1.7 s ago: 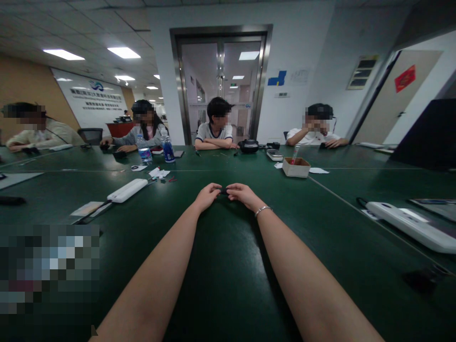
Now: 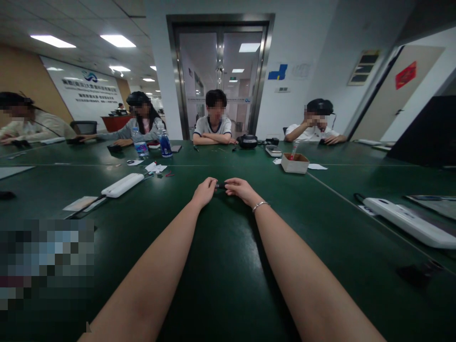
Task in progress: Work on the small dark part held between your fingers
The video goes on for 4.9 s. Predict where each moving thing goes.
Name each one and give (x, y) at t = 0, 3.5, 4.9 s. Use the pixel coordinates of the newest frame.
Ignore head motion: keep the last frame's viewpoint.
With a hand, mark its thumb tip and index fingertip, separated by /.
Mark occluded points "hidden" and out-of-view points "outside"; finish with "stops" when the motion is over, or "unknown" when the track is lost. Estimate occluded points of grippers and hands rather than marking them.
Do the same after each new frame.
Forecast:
left hand: (215, 182)/(218, 182) (254, 225)/(253, 217) (220, 183)/(221, 179)

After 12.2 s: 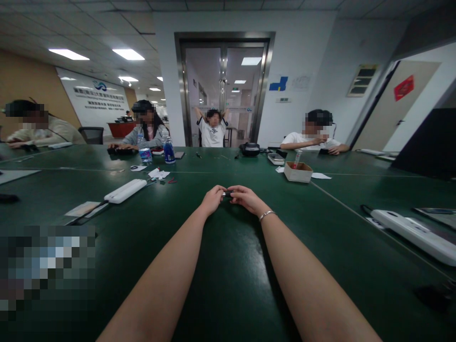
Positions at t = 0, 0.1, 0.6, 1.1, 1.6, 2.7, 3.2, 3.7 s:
right hand: (231, 195)/(229, 189) (231, 195)/(229, 189) (231, 196)/(229, 190) (231, 195)/(229, 190) (231, 195)/(229, 190) (230, 196)/(229, 190) (224, 204)/(228, 197) (223, 204)/(228, 198)

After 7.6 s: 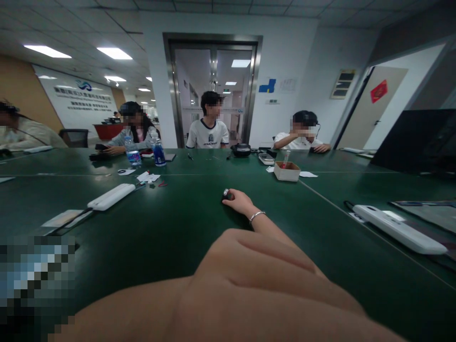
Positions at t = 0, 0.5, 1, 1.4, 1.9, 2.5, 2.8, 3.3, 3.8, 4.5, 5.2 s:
right hand: (223, 201)/(226, 197) (223, 201)/(226, 197) (222, 201)/(224, 197) (223, 200)/(222, 195) (220, 201)/(222, 196) (223, 191)/(223, 189) (223, 193)/(223, 189) (223, 193)/(223, 188) (222, 194)/(223, 188) (223, 194)/(223, 189) (223, 190)/(223, 190)

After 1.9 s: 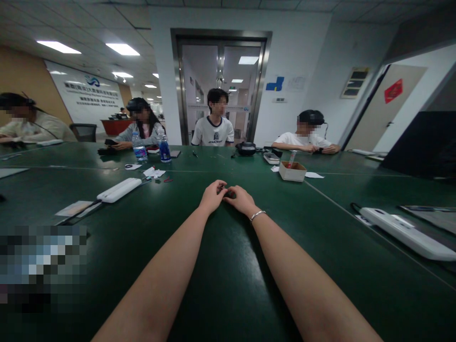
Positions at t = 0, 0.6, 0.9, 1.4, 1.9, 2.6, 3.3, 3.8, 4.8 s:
right hand: (225, 199)/(227, 194) (228, 189)/(228, 187) stops

